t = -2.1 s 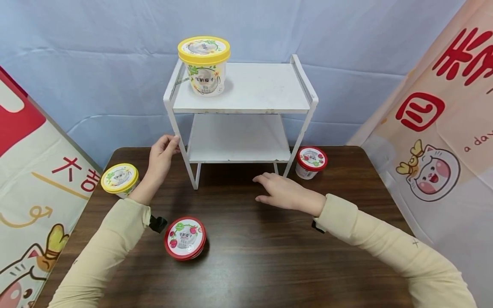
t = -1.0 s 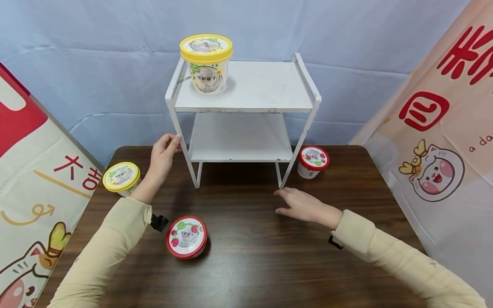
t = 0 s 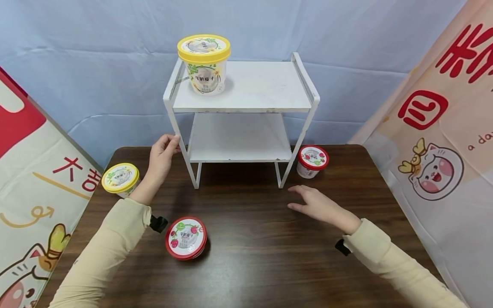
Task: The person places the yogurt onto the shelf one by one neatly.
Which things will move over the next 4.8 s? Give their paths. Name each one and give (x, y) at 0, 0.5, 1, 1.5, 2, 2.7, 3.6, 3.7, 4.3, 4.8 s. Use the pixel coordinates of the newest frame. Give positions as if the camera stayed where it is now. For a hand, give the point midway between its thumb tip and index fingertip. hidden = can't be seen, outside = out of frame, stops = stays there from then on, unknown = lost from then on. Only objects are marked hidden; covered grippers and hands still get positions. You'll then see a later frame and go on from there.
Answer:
right hand: (294, 197) (303, 190) (311, 183) (320, 176) (328, 168) (331, 165) (327, 166) (327, 166) (324, 166) (320, 164)

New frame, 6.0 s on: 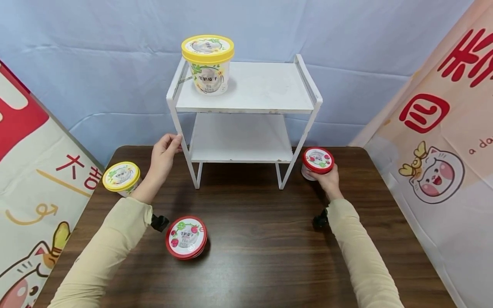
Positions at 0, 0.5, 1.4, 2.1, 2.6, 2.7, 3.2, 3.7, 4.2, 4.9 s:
red-lidded strawberry yogurt cup: (317, 164) (321, 166) (324, 171) (324, 177) (324, 182) (323, 182) (321, 187) (317, 191) (313, 194) (307, 195)
right hand: (325, 166) (329, 167) (333, 172) (333, 179) (333, 185) (333, 185) (331, 190) (327, 194) (322, 197) (317, 198)

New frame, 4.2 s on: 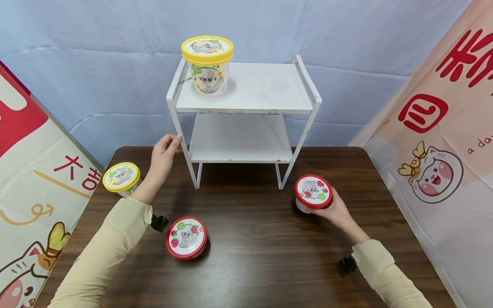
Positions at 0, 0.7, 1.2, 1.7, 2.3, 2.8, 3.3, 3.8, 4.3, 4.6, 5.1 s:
red-lidded strawberry yogurt cup: (313, 194) (306, 195) (301, 196) (294, 194) (283, 195) (275, 194) (268, 193) (262, 193) (255, 190) (251, 188) (247, 184)
right hand: (322, 197) (316, 198) (310, 198) (302, 197) (293, 196) (285, 196) (277, 195) (273, 194) (266, 191) (262, 190) (257, 185)

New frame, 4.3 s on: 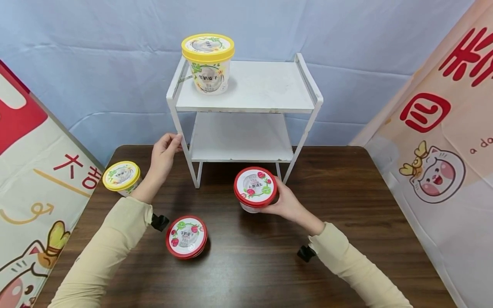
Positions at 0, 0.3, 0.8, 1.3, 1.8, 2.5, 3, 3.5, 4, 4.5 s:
red-lidded strawberry yogurt cup: (255, 190) (251, 187) (247, 183) (241, 177) (237, 170) (231, 160) (227, 152) (225, 146) (222, 141) (219, 137)
right hand: (266, 191) (262, 189) (258, 185) (252, 179) (247, 171) (242, 161) (238, 152) (234, 148) (231, 143) (229, 139)

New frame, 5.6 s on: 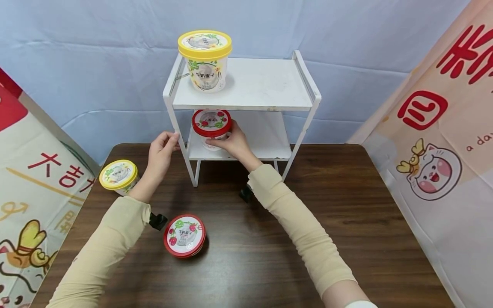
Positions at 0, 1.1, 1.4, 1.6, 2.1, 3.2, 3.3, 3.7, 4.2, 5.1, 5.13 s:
right hand: (222, 129) (220, 127) (222, 129) (226, 131) (234, 141) (244, 176) (247, 178) (254, 183) (266, 186) (284, 185) (285, 185)

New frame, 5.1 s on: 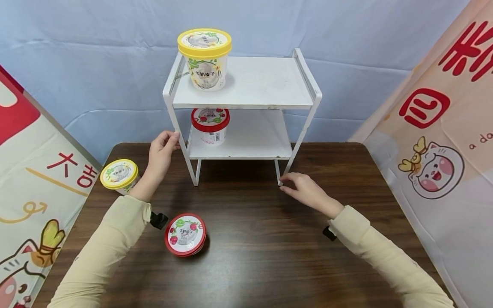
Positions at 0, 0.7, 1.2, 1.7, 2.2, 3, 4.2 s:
right hand: (286, 184) (295, 176) (302, 170) (308, 159) (311, 150) (312, 139) (307, 137)

